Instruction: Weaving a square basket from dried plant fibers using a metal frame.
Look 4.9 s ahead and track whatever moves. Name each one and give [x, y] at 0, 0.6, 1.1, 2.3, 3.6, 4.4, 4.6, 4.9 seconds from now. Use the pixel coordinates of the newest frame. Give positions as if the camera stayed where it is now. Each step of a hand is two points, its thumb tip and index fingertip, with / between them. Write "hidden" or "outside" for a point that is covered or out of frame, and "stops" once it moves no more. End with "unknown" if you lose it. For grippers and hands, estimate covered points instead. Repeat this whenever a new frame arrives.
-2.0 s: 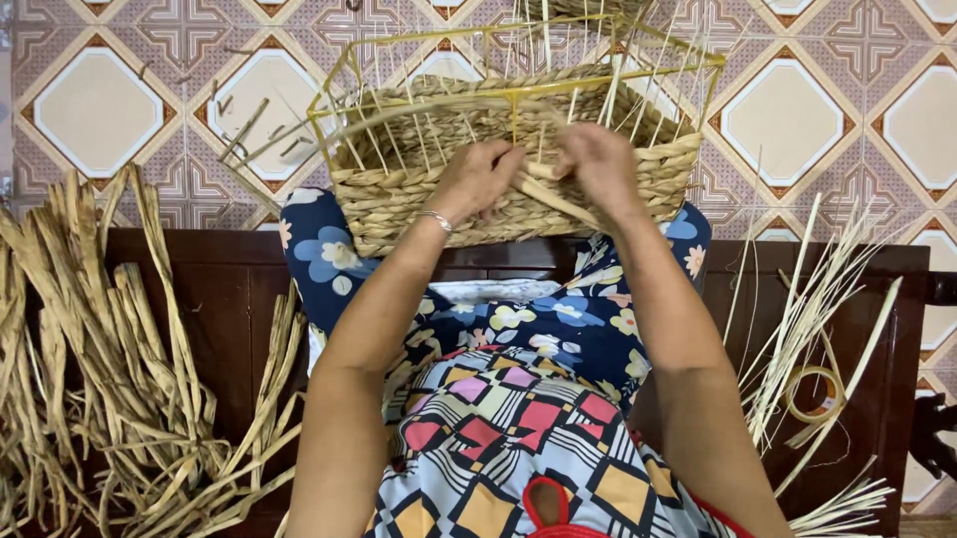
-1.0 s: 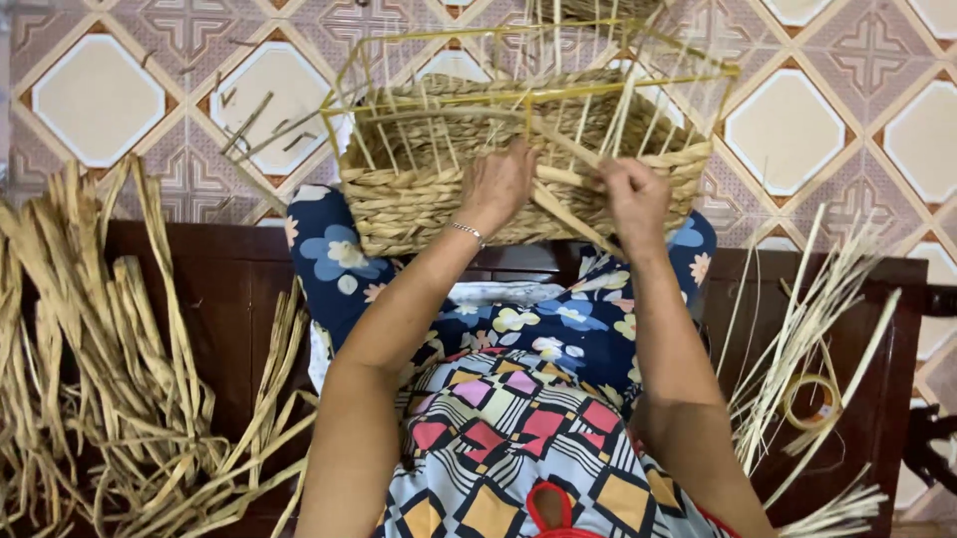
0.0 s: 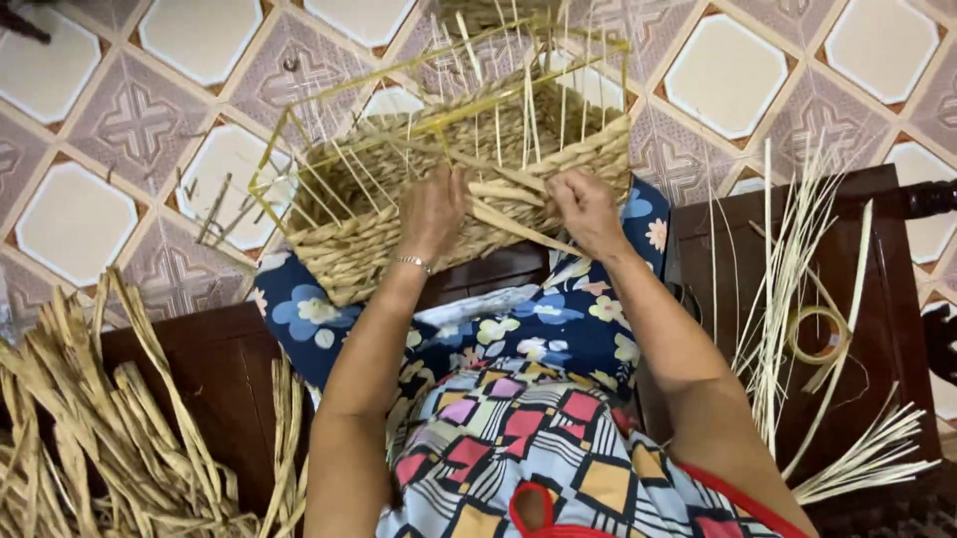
dried fiber strand: [486, 166] [666, 178] [663, 130] [602, 164] [567, 259] [574, 239] [625, 205] [670, 152]
left hand: [463, 169]/[451, 183] [453, 192]/[441, 173] [314, 217]/[274, 208] [475, 166]/[468, 171] [476, 198]/[465, 190] [472, 171]/[483, 151] [486, 174]/[492, 161] [497, 208]/[501, 166]
right hand: [554, 184]/[553, 196] [682, 189]/[658, 164] [643, 122]/[636, 130] [500, 235]/[515, 207] [487, 172]/[509, 157] [520, 221]/[529, 208] [544, 196]/[551, 193] [542, 177]/[540, 165]

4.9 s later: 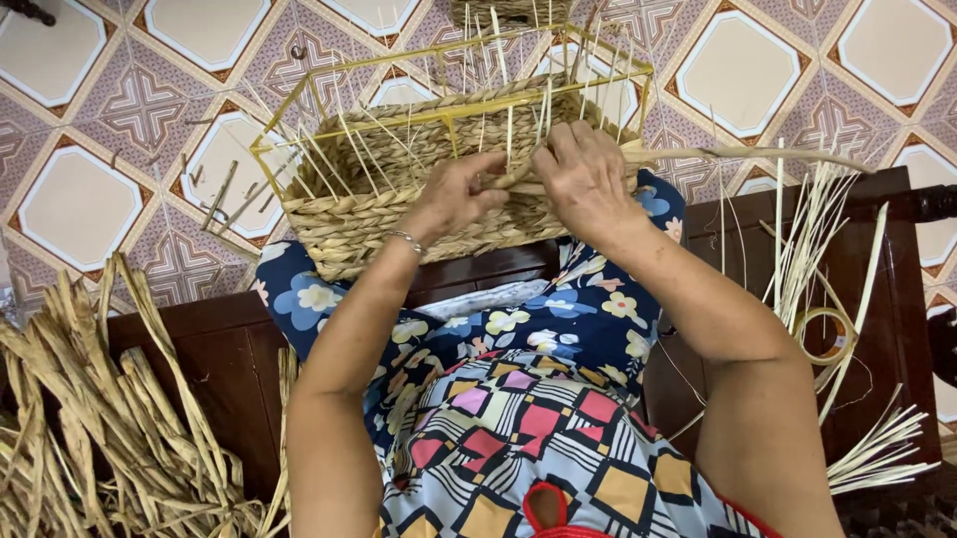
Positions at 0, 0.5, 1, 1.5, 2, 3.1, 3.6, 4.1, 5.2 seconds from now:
dried fiber strand: [680, 152] [696, 153] [672, 165] [639, 223] [658, 197] [605, 273] [589, 291] [601, 307] [632, 248]
left hand: [500, 202]/[506, 160] [522, 203]/[516, 191] [508, 188]/[504, 173] [506, 159]/[484, 118] [522, 166]/[521, 153] [527, 187]/[522, 172] [519, 176]/[519, 163] [523, 158]/[511, 119] [533, 175]/[531, 162]
right hand: [548, 173]/[547, 161] [524, 174]/[551, 176] [523, 179]/[567, 168] [537, 181]/[557, 179] [547, 221]/[553, 195] [560, 167]/[576, 154] [539, 168]/[572, 168] [546, 223]/[571, 192] [551, 160]/[579, 146]

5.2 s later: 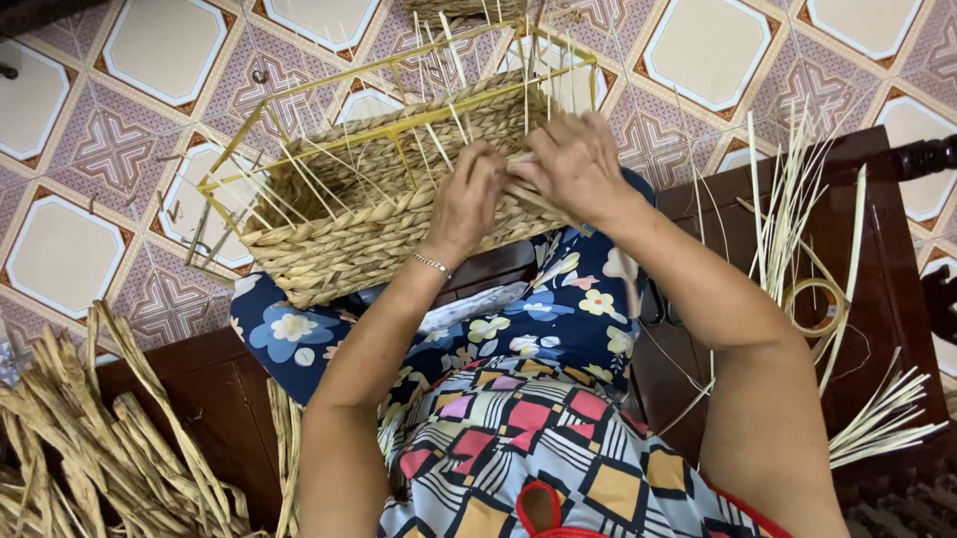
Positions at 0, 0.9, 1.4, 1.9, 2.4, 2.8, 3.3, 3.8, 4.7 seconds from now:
woven basket on yellow metal frame: [416, 172] [417, 175] [416, 176] [414, 175] [416, 173] [410, 176] [405, 177] [420, 184] [467, 171]
dried fiber strand: [606, 239] [662, 168] [562, 164] [604, 196] [563, 173] [548, 173] [563, 167] [583, 168] [658, 177]
bunch of dried fiber stalks: hidden hidden hidden hidden hidden [145, 458] [145, 458] [145, 458] [154, 496]
left hand: [500, 177]/[495, 164] [505, 173]/[510, 146] [532, 198]/[525, 172] [531, 174]/[537, 143] [524, 171]/[520, 162] [512, 153]/[504, 145] [523, 157]/[516, 127] [531, 145]/[530, 143] [193, 457]/[97, 493]
right hand: [515, 161]/[540, 143] [540, 212]/[552, 199] [540, 160]/[556, 153] [552, 152]/[554, 153] [533, 150]/[559, 140] [536, 156]/[567, 147] [568, 150]/[586, 156] [579, 156]/[588, 159] [622, 156]/[632, 169]

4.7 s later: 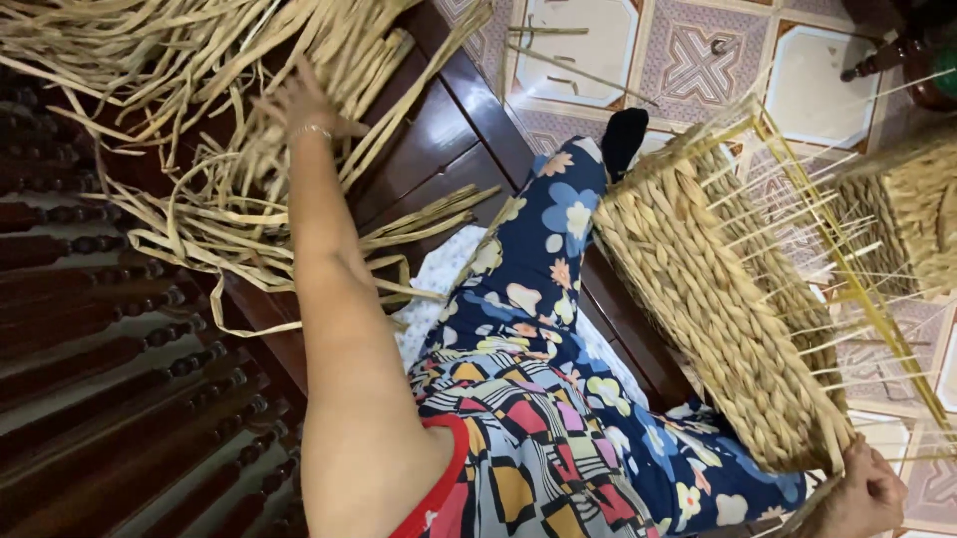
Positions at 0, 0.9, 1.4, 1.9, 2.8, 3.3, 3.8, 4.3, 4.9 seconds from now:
woven basket on yellow metal frame: [748, 291] [762, 295] [784, 272] [890, 368] [822, 346] [844, 345] [812, 319] stops
dried fiber strand: [822, 486] [833, 504] outside outside outside outside outside outside outside
bunch of dried fiber stalks: [314, 105] [429, 205] stops
dried fiber strand: [426, 75] [345, 26] [535, 98] [776, 350] outside outside outside outside [819, 535]
left hand: [370, 130]/[303, 48] [365, 79]/[344, 54] [503, 127]/[526, 112] [690, 331]/[712, 316] [878, 432]/[913, 431] [861, 441]/[872, 443] [875, 410]/[878, 410] [857, 390]/[862, 397] [850, 453]/[864, 434]
right hand: [853, 460]/[842, 472] [875, 472]/[862, 472] [858, 376]/[885, 352] [917, 397]/[906, 390] outside [885, 457]/[894, 467] [871, 444]/[889, 457] [888, 497]/[902, 506] [935, 471]/[934, 486]

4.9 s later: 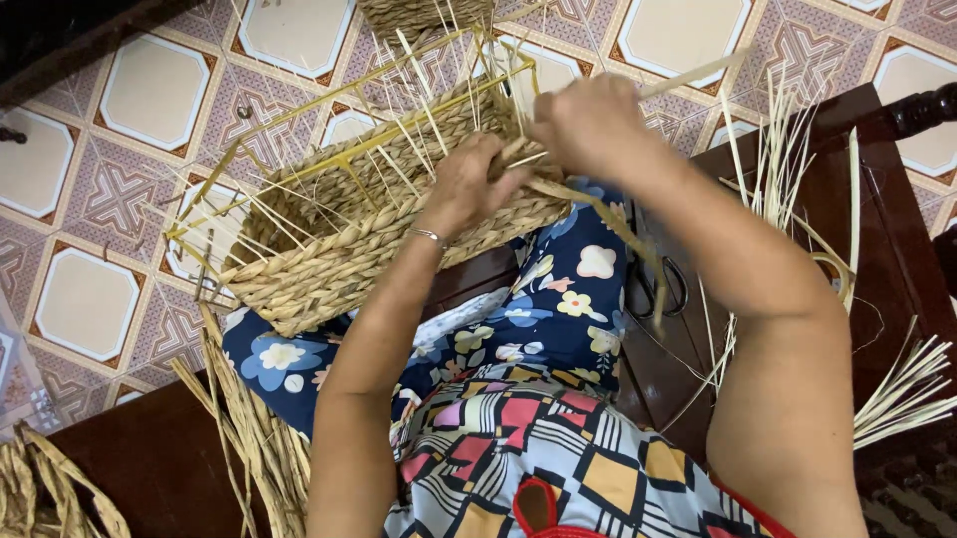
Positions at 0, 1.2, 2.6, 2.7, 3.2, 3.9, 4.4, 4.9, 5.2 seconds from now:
woven basket on yellow metal frame: [381, 194] [381, 195] [439, 192] [434, 178] [434, 178] [397, 195] stops
dried fiber strand: [606, 214] [621, 206] [659, 193] [659, 193] [659, 193] [656, 231] [653, 252] [664, 264] [689, 246]
dried fiber strand: hidden hidden [215, 403] [196, 410] [517, 194] [725, 106] [694, 79] [721, 119] [705, 108]
left hand: [519, 177]/[503, 161] [503, 133]/[505, 122] [217, 370]/[211, 368] [209, 363]/[210, 361] [477, 256]/[476, 243] [533, 163]/[528, 156] [537, 182]/[538, 176] [528, 142]/[517, 98] [542, 147]/[553, 142]
right hand: [526, 125]/[545, 124] [535, 138]/[564, 132] [628, 127]/[643, 127] [638, 120]/[648, 115] [563, 160]/[536, 146] [595, 127]/[612, 129] [549, 153]/[573, 139] [575, 192]/[601, 157] [607, 179]/[602, 161]

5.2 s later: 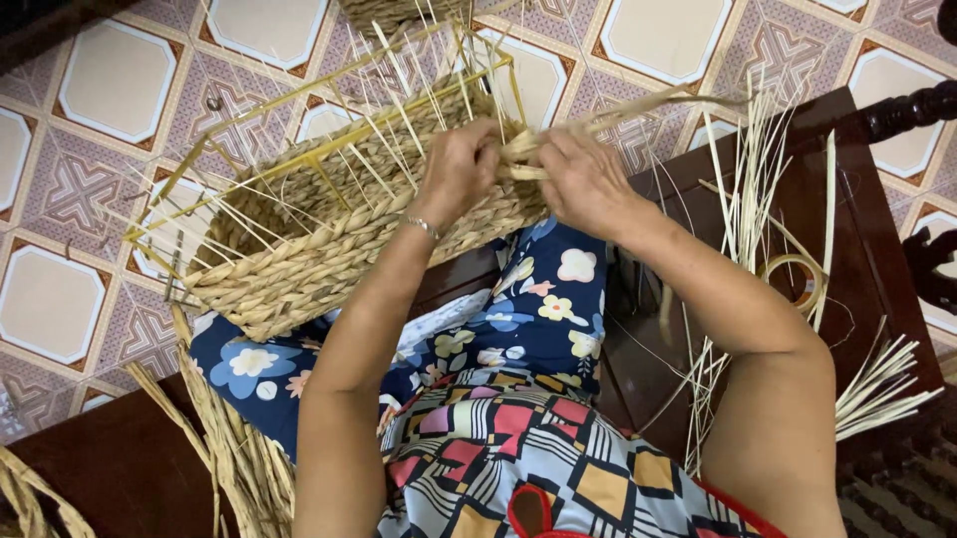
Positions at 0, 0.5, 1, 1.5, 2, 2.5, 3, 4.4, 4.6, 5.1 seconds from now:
woven basket on yellow metal frame: [353, 194] [356, 191] [359, 191] [360, 184] [356, 183] [355, 188] [349, 193] [350, 182] [347, 178] [358, 167]
dried fiber strand: [636, 239] [702, 85] [681, 81] [633, 116] [685, 100] [730, 94] hidden hidden hidden hidden
dried fiber strand: [636, 108] [658, 133] [617, 191] [601, 204] [566, 169] hidden hidden hidden hidden hidden
left hand: [488, 144]/[497, 139] [507, 161]/[508, 164] [511, 150]/[496, 138] [494, 146]/[491, 140] [502, 133]/[505, 103] [516, 120]/[505, 108] [499, 115]/[488, 94] [513, 111]/[511, 111] [518, 89]/[508, 109] [521, 97]/[518, 98]
right hand: [549, 176]/[542, 158] [532, 131]/[516, 116] [523, 149]/[524, 139] [511, 141]/[541, 124] [552, 187]/[555, 146] [534, 68]/[534, 60] [510, 92]/[497, 79] [539, 84]/[532, 85] [591, 78]/[580, 84] [629, 85]/[620, 92]

